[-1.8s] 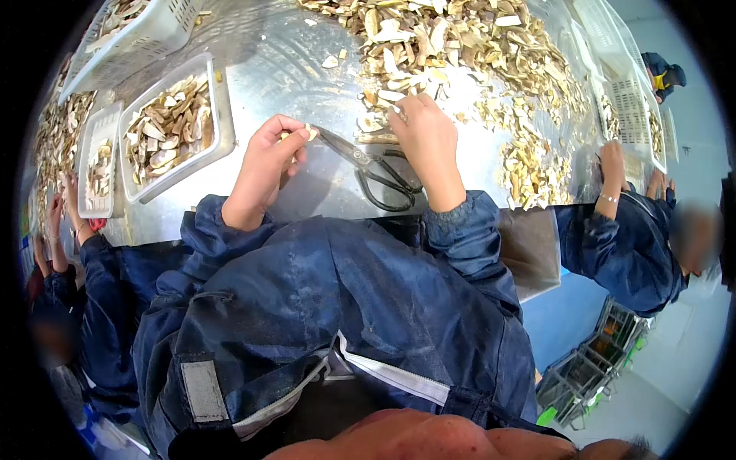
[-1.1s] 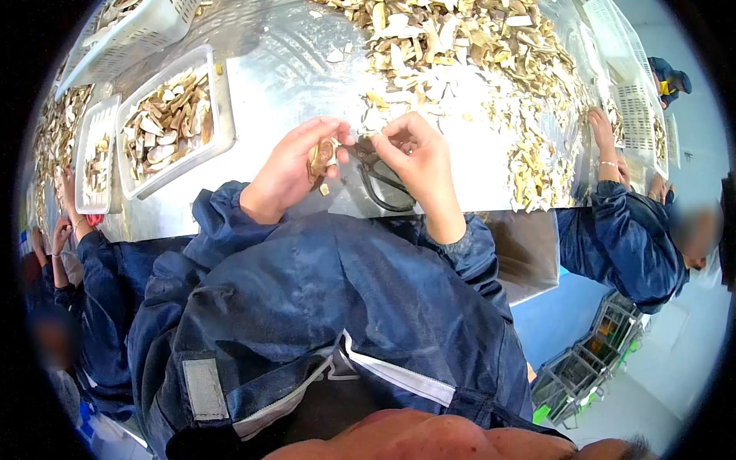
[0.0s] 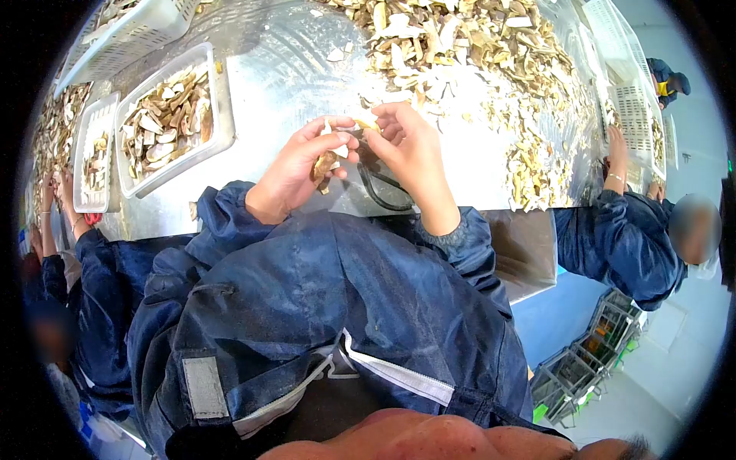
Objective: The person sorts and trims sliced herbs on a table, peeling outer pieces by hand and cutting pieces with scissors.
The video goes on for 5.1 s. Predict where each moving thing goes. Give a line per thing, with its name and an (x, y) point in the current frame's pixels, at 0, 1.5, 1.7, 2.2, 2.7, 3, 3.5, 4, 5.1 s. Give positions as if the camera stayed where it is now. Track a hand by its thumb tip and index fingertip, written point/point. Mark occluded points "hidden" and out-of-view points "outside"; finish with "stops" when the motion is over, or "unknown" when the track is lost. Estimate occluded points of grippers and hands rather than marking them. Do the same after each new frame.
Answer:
bunch of pale herb slices: hidden hidden hidden hidden (380, 139) (371, 153) (371, 169) (363, 166) (350, 156)
left hand: (343, 133)/(352, 126) (206, 89)/(212, 79) (159, 96)/(146, 82) (350, 119)/(361, 111) (387, 142)/(388, 149) (378, 135)/(381, 138) (387, 149)/(394, 159) (376, 142)/(386, 147) (366, 133)/(368, 133)
right hand: (370, 132)/(378, 120) (422, 112)/(430, 114) (430, 120)/(431, 122) (418, 137)/(413, 143) (388, 159)/(392, 158) (424, 156)/(424, 156) (418, 127)/(428, 116) (415, 97)/(425, 94) (393, 120)/(399, 117)

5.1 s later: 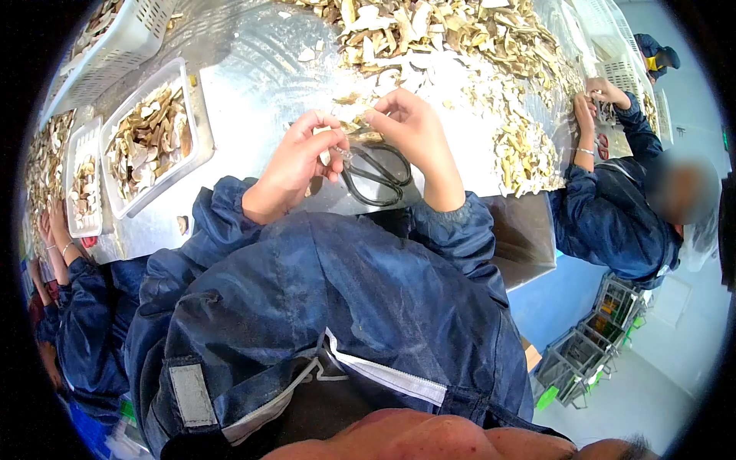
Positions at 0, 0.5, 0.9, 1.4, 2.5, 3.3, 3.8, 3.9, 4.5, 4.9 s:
bunch of pale herb slices: (325, 156) (320, 156) (327, 152) (327, 163) (306, 154) (315, 154) (316, 154) (318, 154) (314, 147) (298, 156)
left hand: (339, 132)/(342, 131) (337, 124)/(342, 128) (341, 126)/(348, 133) (352, 139)/(352, 145) (329, 129)/(329, 135) (333, 129)/(334, 129) (323, 129)/(333, 129) (327, 131)/(336, 132) (307, 115)/(331, 128) (300, 128)/(318, 135)
right hand: (367, 115)/(374, 111) (367, 121)/(364, 121) (364, 135)/(364, 120) (359, 138)/(357, 138) (357, 107)/(360, 99) (377, 132)/(383, 122) (367, 116)/(371, 108) (362, 120)/(367, 112) (343, 123)/(346, 114) (355, 118)/(354, 110)

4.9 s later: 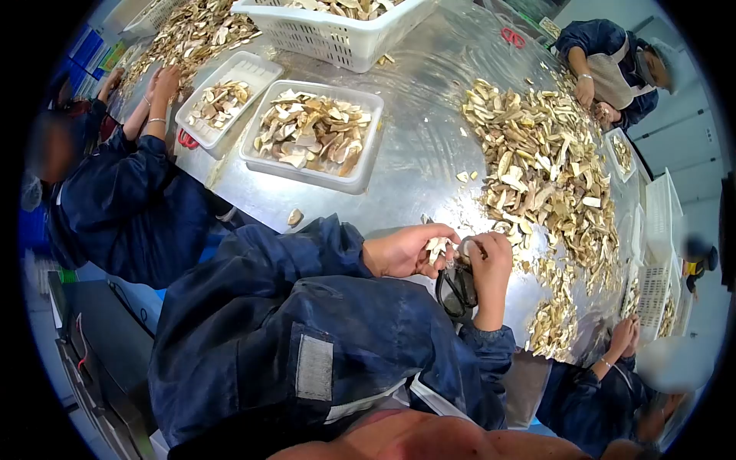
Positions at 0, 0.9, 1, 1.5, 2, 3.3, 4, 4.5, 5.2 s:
bunch of pale herb slices: (436, 247) (451, 242) (451, 239) (449, 243) (447, 242) hidden (451, 243) (451, 245) (449, 239)
broad tan herb slice: hidden hidden hidden hidden hidden hidden (510, 235) (471, 240) hidden
left hand: (450, 231)/(456, 243) (470, 228)/(476, 235) (468, 222)/(476, 231) (467, 228)/(472, 236) (471, 232)/(471, 234) (473, 235)/(468, 236) (467, 222)/(476, 231) (466, 215)/(480, 234) (461, 213)/(473, 229)
right hand: (475, 245)/(477, 239) (503, 231)/(509, 227) (499, 236)/(504, 234) (512, 222)/(518, 216) (477, 238)/(478, 236) (471, 247)/(471, 250) (509, 233)/(514, 237) (492, 238)/(492, 236) (497, 227)/(502, 223)

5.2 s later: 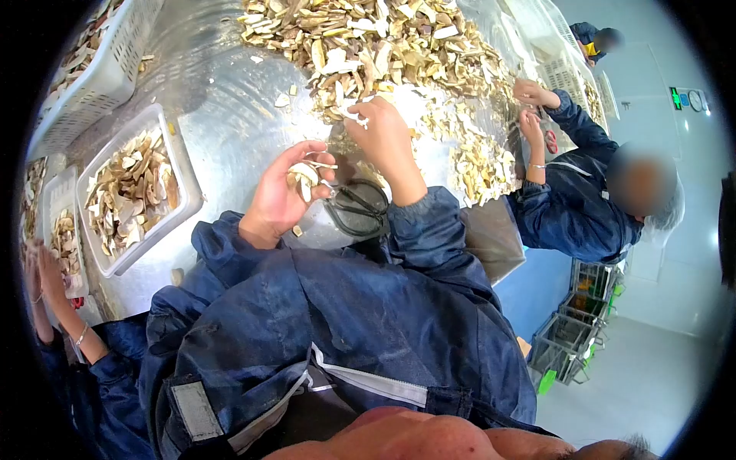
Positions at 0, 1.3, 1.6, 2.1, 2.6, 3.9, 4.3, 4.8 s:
bunch of pale herb slices: (305, 177) (302, 178) (304, 183) (314, 198) (300, 177) (296, 168) (298, 172) (299, 176)
left hand: (297, 143)/(322, 147) (302, 147)/(315, 153) (310, 151)/(323, 160) (331, 168)/(337, 179) (302, 144)/(311, 147) (284, 137)/(307, 143) (300, 151)/(307, 144) (305, 145)/(313, 142)
right hand: (349, 122)/(352, 114) (334, 164)/(334, 156) (331, 154)/(331, 148) (343, 164)/(341, 167) (337, 122)/(343, 119) (331, 105)/(331, 93) (339, 137)/(343, 124) (330, 145)/(321, 142)

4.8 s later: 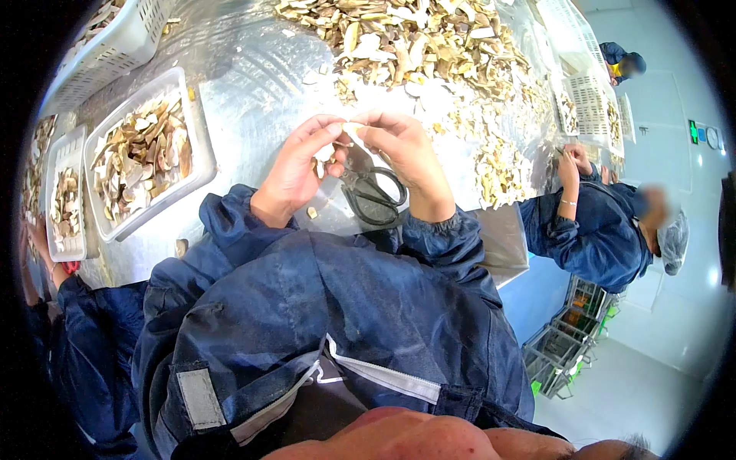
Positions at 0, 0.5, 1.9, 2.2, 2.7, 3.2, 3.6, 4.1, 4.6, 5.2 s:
bunch of pale herb slices: (323, 156) (328, 162) (318, 152) (320, 149) (327, 158) (330, 164) (331, 164) (328, 150) (326, 149) (305, 154)
left hand: (335, 125)/(342, 124) (347, 135)/(349, 134) (326, 125)/(334, 121) (323, 120)/(331, 121) (339, 130)/(343, 125) (342, 137)/(345, 139) (348, 142)/(349, 140) (350, 149)/(351, 142) (349, 150)/(349, 146) (313, 127)/(312, 126)
right hand: (360, 129)/(351, 125) (357, 137)/(359, 136) (351, 86)/(359, 72) (369, 101)/(377, 92) (364, 120)/(360, 117) (355, 141)/(357, 131) (359, 140)/(359, 137) (357, 146)/(361, 143) (361, 143)/(358, 141) (417, 121)/(427, 125)

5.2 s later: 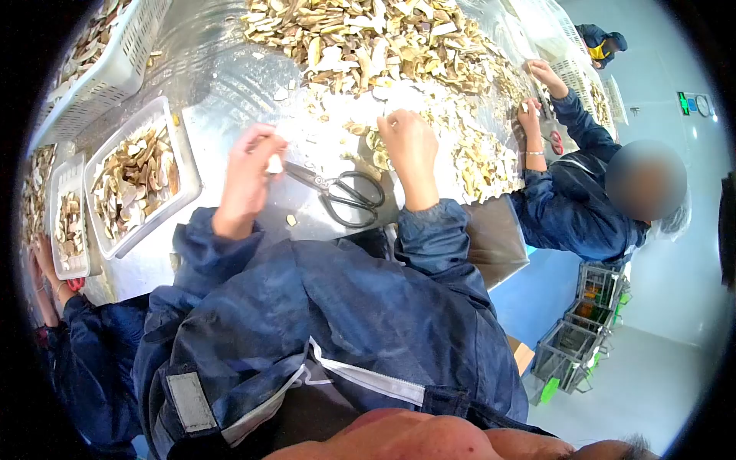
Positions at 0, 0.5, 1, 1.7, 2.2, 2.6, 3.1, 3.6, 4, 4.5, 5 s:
white herb slice: hidden hidden (325, 148) (317, 159) (312, 156) (325, 165) (313, 149) (292, 151) (292, 159) (295, 160) hidden
small pale herb slice: hidden hidden hidden hidden hidden hidden hidden hidden (386, 141) (328, 143) (313, 142)
left hand: (279, 137)/(278, 137) (131, 159)/(114, 152) (197, 144)/(185, 113) (309, 152)/(316, 160) (313, 157)/(320, 151) (331, 170)/(330, 165) (319, 146)/(324, 139) (293, 133)/(300, 135) (298, 137)/(300, 143) (305, 143)/(312, 135) (303, 144)/(303, 145)
right hand: (383, 121)/(394, 125) (376, 125)/(381, 124) (339, 148)/(342, 146) (339, 147)/(326, 150) (323, 164)/(327, 166) (334, 170)/(341, 172) (388, 156)/(391, 151) (364, 145)/(368, 137) (381, 142)/(383, 135) (345, 149)/(341, 142) (327, 144)/(320, 134)

